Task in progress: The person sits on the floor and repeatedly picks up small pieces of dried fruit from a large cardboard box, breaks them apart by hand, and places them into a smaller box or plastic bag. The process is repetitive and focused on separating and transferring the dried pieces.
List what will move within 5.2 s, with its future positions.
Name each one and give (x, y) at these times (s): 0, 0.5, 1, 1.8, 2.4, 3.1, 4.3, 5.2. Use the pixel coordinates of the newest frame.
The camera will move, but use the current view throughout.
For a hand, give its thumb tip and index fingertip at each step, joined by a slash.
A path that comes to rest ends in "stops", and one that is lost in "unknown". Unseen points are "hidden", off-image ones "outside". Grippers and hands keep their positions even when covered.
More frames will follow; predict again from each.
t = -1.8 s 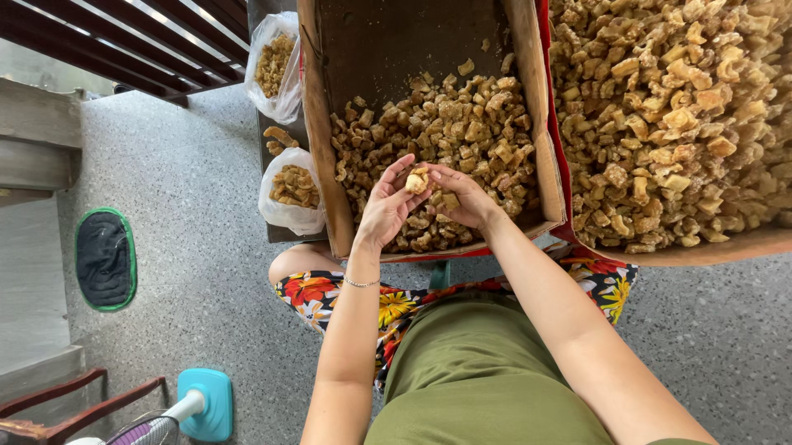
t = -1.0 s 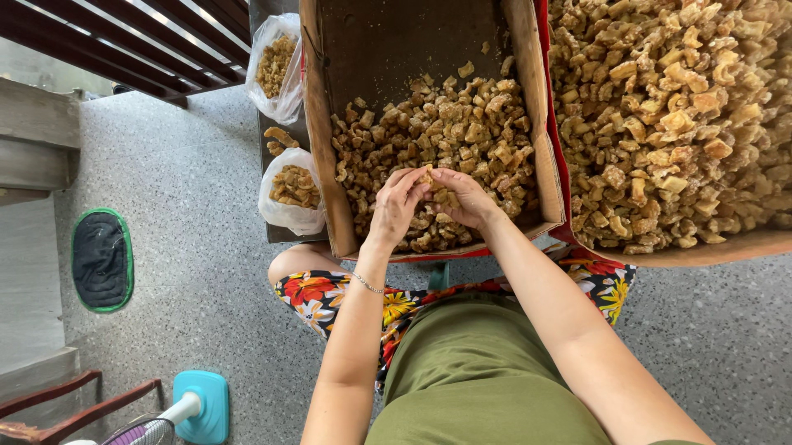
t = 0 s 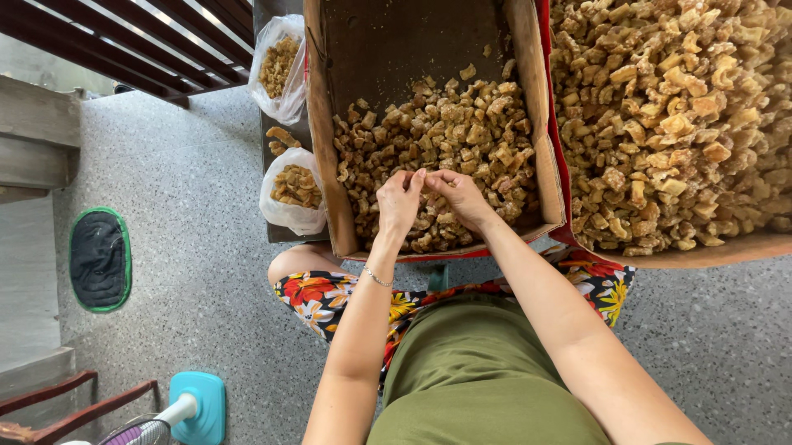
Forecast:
handful of golden dried fruit pieces: (437, 192) (435, 183) (455, 179) (448, 183) (441, 197) (445, 187) (439, 194) (452, 183)
small pale dried fruit piece: hidden (411, 175) (331, 169) hidden hidden hidden hidden hidden
left hand: (422, 171)/(415, 178) (401, 167)/(416, 173) (326, 179)/(323, 170) (310, 177)/(296, 157) (434, 179)/(430, 169) (402, 173)/(412, 163) (424, 186)/(427, 172) (393, 180)/(393, 172)
right hand: (431, 177)/(422, 181) (441, 168)/(430, 177) (463, 156)/(446, 157) (447, 169)/(442, 164) (441, 172)/(433, 180) (448, 167)/(442, 168) (438, 176)/(432, 183) (474, 150)/(446, 158)

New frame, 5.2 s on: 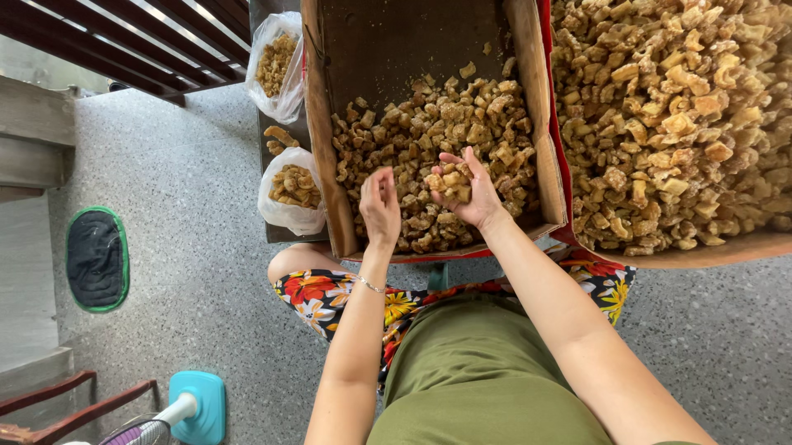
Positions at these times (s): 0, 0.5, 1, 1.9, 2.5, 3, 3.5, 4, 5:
handful of golden dried fruit pieces: (450, 182) (667, 67) hidden hidden hidden hidden hidden hidden hidden
handful of golden dried fruit pieces: hidden hidden hidden (428, 181) (420, 186) (426, 189) (418, 193) (441, 182) (450, 176)
left hand: (391, 179)/(391, 171) (399, 187)/(400, 181) (472, 131)/(458, 95) (437, 196)/(427, 151) (382, 170)/(391, 163) (412, 184)/(409, 175) (386, 173)/(404, 178) (418, 166)/(427, 156) (436, 180)/(434, 185)
right hand: (472, 148)/(445, 156) (714, 16)/(700, 26) (531, 109)/(533, 101) (462, 146)/(450, 144) (456, 153)/(429, 154) (436, 163)/(417, 164) (438, 162)/(422, 162) (468, 143)/(429, 152) (482, 142)/(438, 144)

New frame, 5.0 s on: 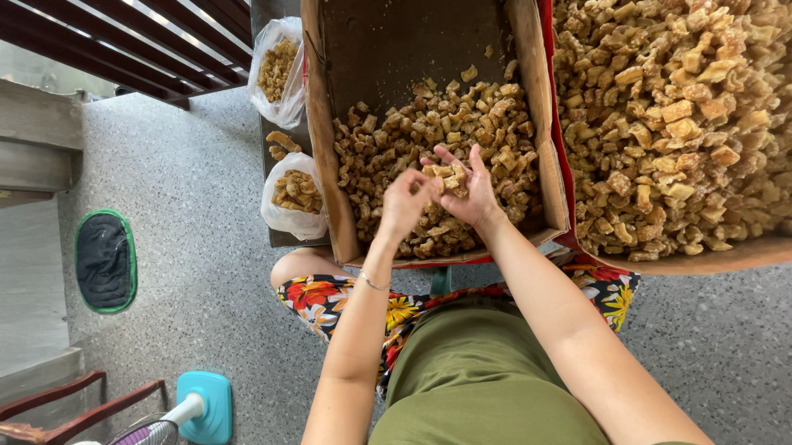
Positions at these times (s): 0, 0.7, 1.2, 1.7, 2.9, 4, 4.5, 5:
handful of golden dried fruit pieces: (449, 179) (439, 181) (441, 185) (434, 186) (439, 193) (483, 160) hidden hidden
left hand: (435, 183)/(433, 189) (421, 165)/(428, 158) (419, 155)/(438, 155) (421, 178)/(409, 152) (433, 186)/(431, 165) (429, 196)/(412, 175) (426, 210)/(428, 191) (398, 180)/(418, 173)
right hand: (480, 146)/(437, 148) (457, 154)/(433, 154) (466, 147)/(433, 154) (446, 164)/(426, 163) (437, 170)/(425, 170) (494, 134)/(485, 137) (721, 65)/(766, 40) (439, 157)/(422, 161)

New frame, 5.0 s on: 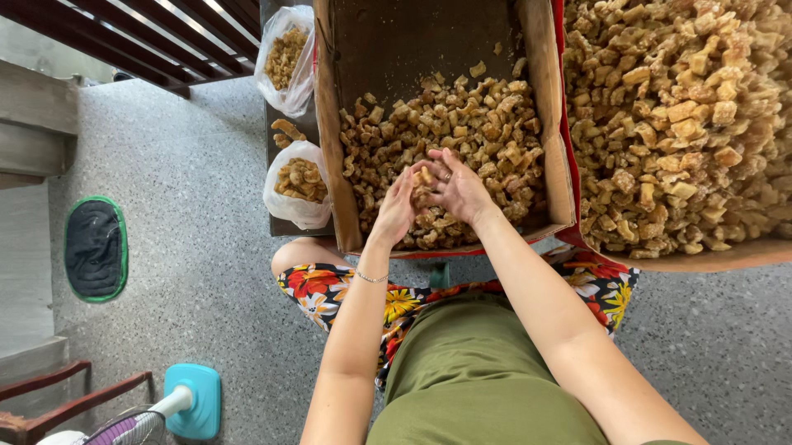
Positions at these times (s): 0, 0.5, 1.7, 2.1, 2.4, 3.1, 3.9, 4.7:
handful of golden dried fruit pieces: (423, 183) (438, 174) (471, 164) (453, 173) (453, 176) (456, 173) stops
left hand: (407, 171)/(426, 165) (425, 168)/(427, 161) (439, 198)/(446, 182) (395, 170)/(417, 174) (439, 165)/(449, 160) (443, 174)/(441, 156) (464, 188)/(458, 162) (444, 167)/(449, 162)
right hand: (449, 150)/(431, 153) (465, 148)/(434, 155) (491, 142)/(476, 143) (480, 142)/(455, 144) (476, 143)/(441, 149) (482, 141)/(439, 146) (479, 150)/(437, 153) (478, 145)/(452, 160)

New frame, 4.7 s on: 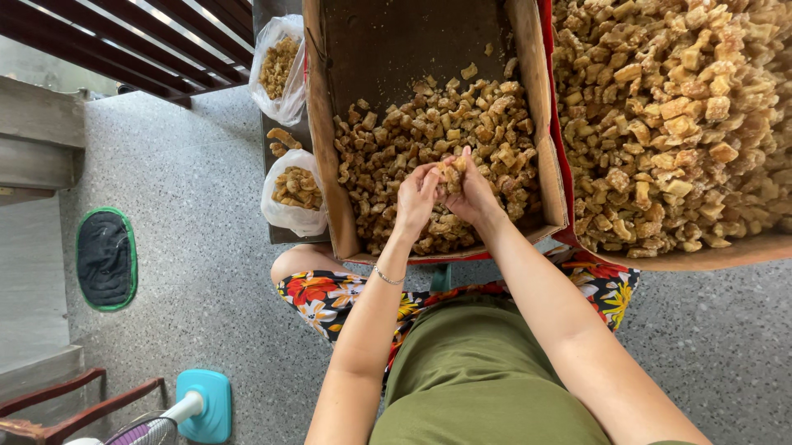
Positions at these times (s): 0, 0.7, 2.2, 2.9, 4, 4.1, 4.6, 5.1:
handful of golden dried fruit pieces: (452, 176) (461, 168) (463, 173) (446, 180) (446, 184) (454, 180) (733, 56) hidden
left hand: (436, 169)/(441, 165) (423, 203)/(429, 189) (392, 196)/(397, 184) (398, 166)/(406, 154) (411, 182)/(406, 170) (421, 190)/(407, 174) (462, 230)/(445, 180) (440, 228)/(439, 197)
right hand: (470, 147)/(445, 162) (484, 142)/(459, 146) (489, 142)/(459, 145) (467, 149)/(443, 148) (451, 158)/(440, 156) (459, 156)/(452, 154) (765, 8)/(779, 0) (489, 146)/(488, 130)

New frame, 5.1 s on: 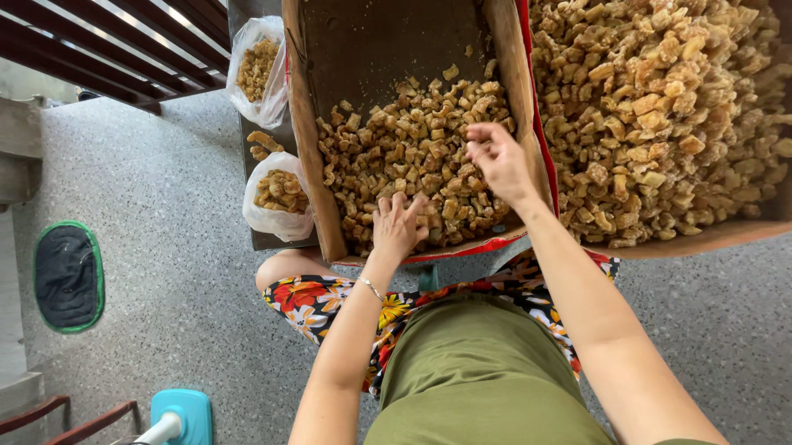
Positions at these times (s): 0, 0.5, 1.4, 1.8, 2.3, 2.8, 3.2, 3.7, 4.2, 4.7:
handful of golden dried fruit pieces: hidden hidden (415, 189) (412, 197) (409, 200) (419, 193) (417, 191) (432, 187) (449, 180) (474, 155)
left hand: (424, 230)/(422, 200) (418, 215)/(427, 191) (398, 185)/(408, 173) (385, 180)/(402, 174) (394, 188)/(400, 168) (388, 191)/(389, 164) (404, 185)/(395, 163) (385, 193)/(378, 170) (402, 180)/(401, 164) (408, 170)/(406, 160)
right hand: (469, 148)/(467, 132) (477, 146)/(476, 139) (444, 161)/(425, 166) (446, 157)/(428, 162) (419, 170)/(406, 184) (437, 164)/(430, 167) (443, 155)/(414, 165) (448, 159)/(433, 164) (467, 151)/(449, 161) (506, 126)/(471, 128)

